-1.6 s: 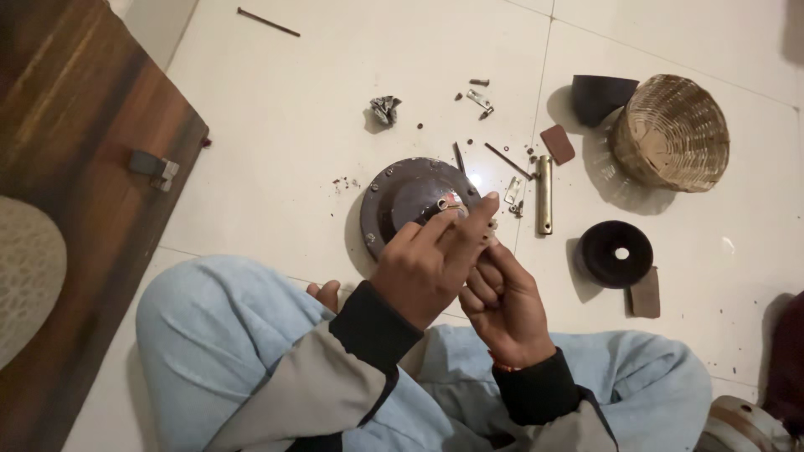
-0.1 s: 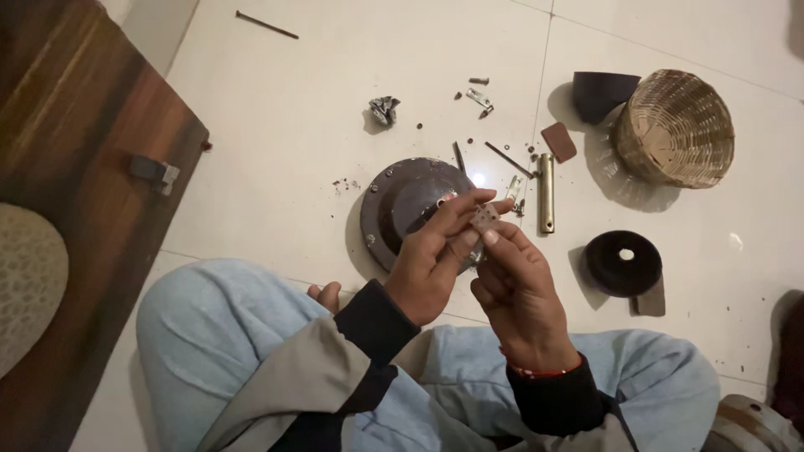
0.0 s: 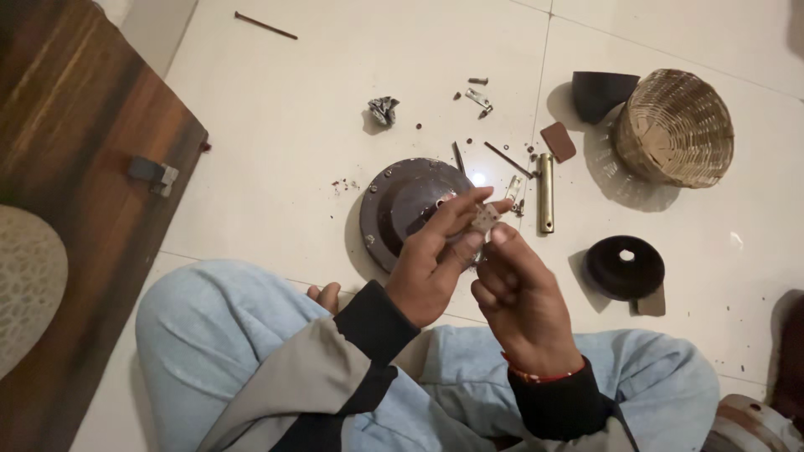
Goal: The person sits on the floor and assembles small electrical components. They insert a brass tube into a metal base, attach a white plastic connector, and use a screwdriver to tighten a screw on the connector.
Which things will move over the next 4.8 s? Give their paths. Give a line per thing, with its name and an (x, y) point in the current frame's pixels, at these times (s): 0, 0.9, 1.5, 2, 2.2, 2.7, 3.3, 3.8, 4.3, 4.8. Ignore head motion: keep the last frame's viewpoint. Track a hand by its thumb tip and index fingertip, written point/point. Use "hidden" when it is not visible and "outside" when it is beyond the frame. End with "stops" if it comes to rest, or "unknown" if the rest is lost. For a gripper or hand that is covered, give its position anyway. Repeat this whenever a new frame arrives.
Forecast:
white plastic connector block: (485, 218) (492, 240) (407, 176) (406, 178) (420, 185) (426, 188) (438, 184) (433, 168) (428, 166) (435, 182)
left hand: (478, 237)/(490, 188) (469, 247)/(504, 212) (412, 194)/(404, 143) (413, 196)/(405, 150) (426, 203)/(421, 161) (429, 205)/(427, 164) (439, 203)/(437, 163) (433, 185)/(432, 148) (428, 180)/(427, 141) (444, 199)/(447, 153)
right hand: (503, 234)/(501, 242) (509, 240)/(498, 256) (503, 245)/(489, 250) (386, 347)/(386, 339) (384, 348)/(371, 334) (389, 347)/(392, 337) (403, 325)/(415, 315) (406, 302)/(416, 287) (404, 295)/(409, 283) (452, 249)/(443, 258)

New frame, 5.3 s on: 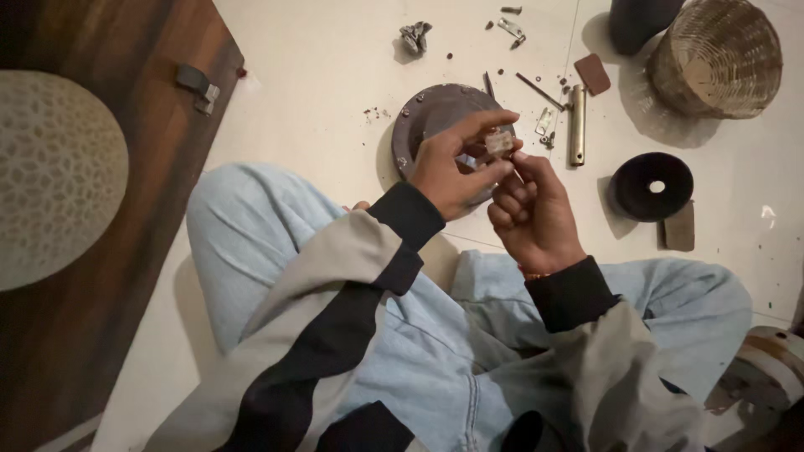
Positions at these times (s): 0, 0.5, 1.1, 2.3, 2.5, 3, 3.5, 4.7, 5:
white plastic connector block: (499, 143) (492, 130) (509, 129) (498, 131) (501, 130) (517, 136) stops
left hand: (503, 166)/(514, 117) (505, 150)/(508, 108) (494, 142)/(514, 106) (505, 152)/(511, 110) (512, 153)/(514, 107) (507, 157)/(523, 110) stops
right hand: (521, 156)/(520, 165) (526, 153)/(516, 150) (540, 146)/(529, 143) (525, 155)/(530, 148) (532, 153)/(533, 150) (531, 157)/(535, 152) (528, 159)/(531, 155) (527, 158)/(530, 148) (525, 159)/(529, 147)

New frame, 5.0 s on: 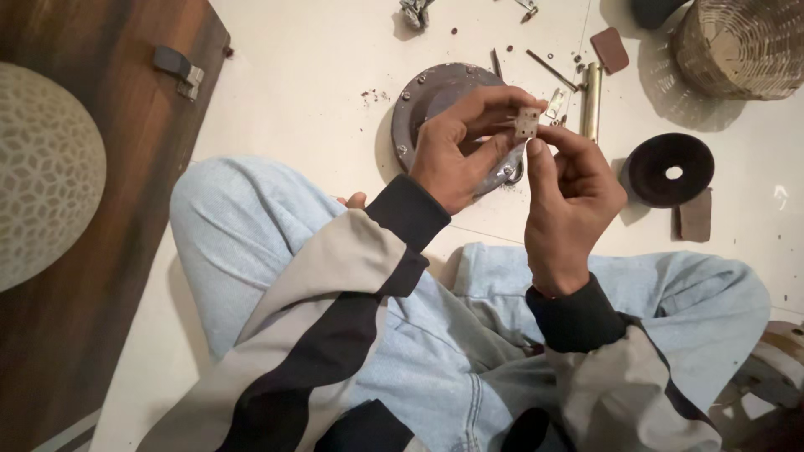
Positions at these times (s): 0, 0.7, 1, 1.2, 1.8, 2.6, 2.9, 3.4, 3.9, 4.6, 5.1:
right hand: (533, 144)/(538, 131) (527, 150)/(534, 136) (528, 144)/(535, 137) (529, 145)/(539, 136) (537, 138)/(540, 132) (529, 195)/(531, 184) (515, 209)/(523, 185) (507, 212)/(510, 184) (510, 213)/(506, 193) (508, 209)/(511, 189) (567, 167)/(565, 156)

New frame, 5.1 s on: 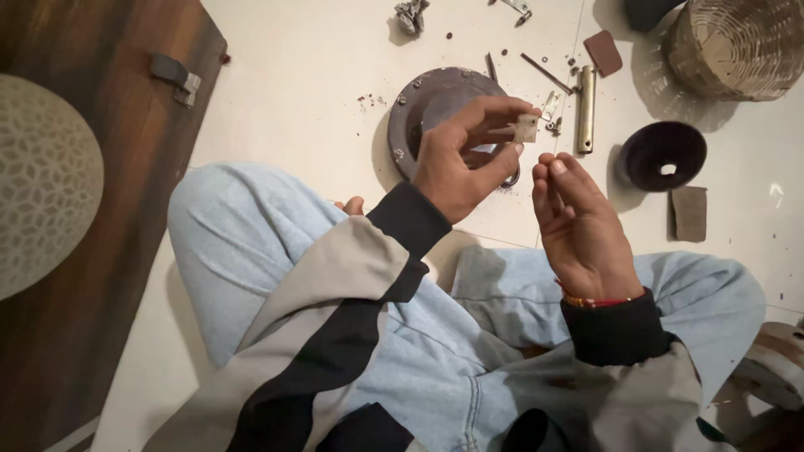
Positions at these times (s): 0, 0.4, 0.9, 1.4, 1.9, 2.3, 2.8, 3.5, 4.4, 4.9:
white plastic connector block: (526, 128) (527, 128) (523, 126) (524, 128) (525, 130) (527, 131) (524, 134) (525, 137) (527, 138) (518, 144)
left hand: (514, 150)/(522, 107) (514, 151)/(522, 106) (513, 147)/(521, 105) (514, 151)/(523, 108) (516, 151)/(525, 108) (514, 153)/(523, 110) (515, 152)/(524, 114) (519, 157)/(529, 118) (518, 160)/(530, 117) (507, 163)/(520, 125)
right hand: (563, 169)/(561, 158) (562, 175)/(569, 151) (588, 152)/(587, 137) (622, 126)/(602, 135) (594, 126)/(576, 137) (580, 142)/(576, 125) (547, 146)/(549, 136) (537, 153)/(542, 137) (584, 135)/(581, 123) (559, 109)/(560, 86)

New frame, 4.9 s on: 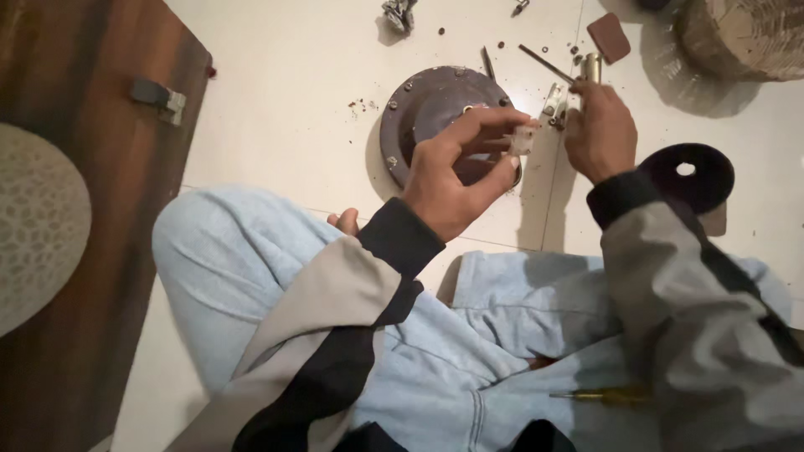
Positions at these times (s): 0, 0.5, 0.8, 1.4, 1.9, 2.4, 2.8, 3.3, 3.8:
white plastic connector block: (520, 141) (523, 138) (517, 133) (500, 135) (503, 138) (497, 129) (479, 117) (478, 113) (491, 121)
brass tube: (592, 75) (592, 75) (572, 102) (589, 96) (589, 95) (589, 92) (614, 118) stops
left hand: (509, 161)/(521, 121) (514, 161)/(525, 117) (507, 153)/(514, 109) (492, 155)/(498, 114) (495, 159)/(501, 116) (489, 149)/(494, 109) (475, 136)/(472, 92) (476, 135)/(472, 92) (483, 143)/(483, 100)
right hand: (565, 97)/(565, 74) (602, 80)/(606, 66) (572, 91)/(583, 82) (538, 128)/(544, 114) (531, 130)/(536, 122) (538, 140)/(542, 126) (488, 140)/(506, 116) (491, 154)/(502, 126) (522, 170)/(519, 155)

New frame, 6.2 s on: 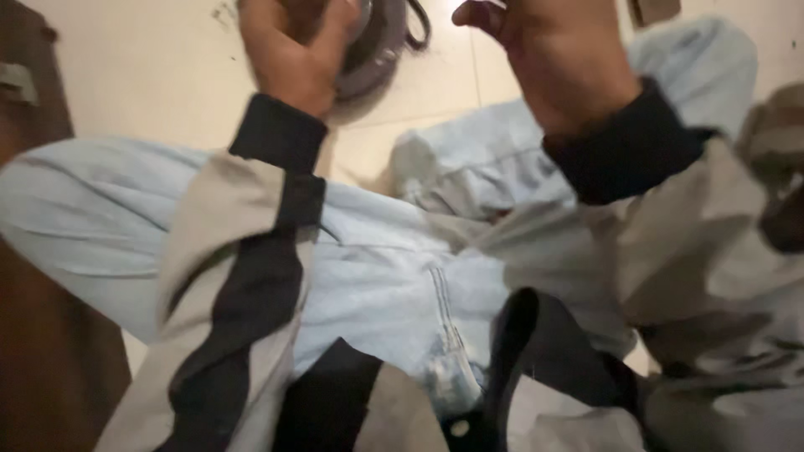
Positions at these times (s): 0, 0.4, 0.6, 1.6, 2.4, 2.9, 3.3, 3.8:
left hand: outside (383, 4)/outside (401, 12)/outside (415, 10)/outside (415, 10)/outside (415, 12)/outside (415, 17)/outside (421, 10)/outside

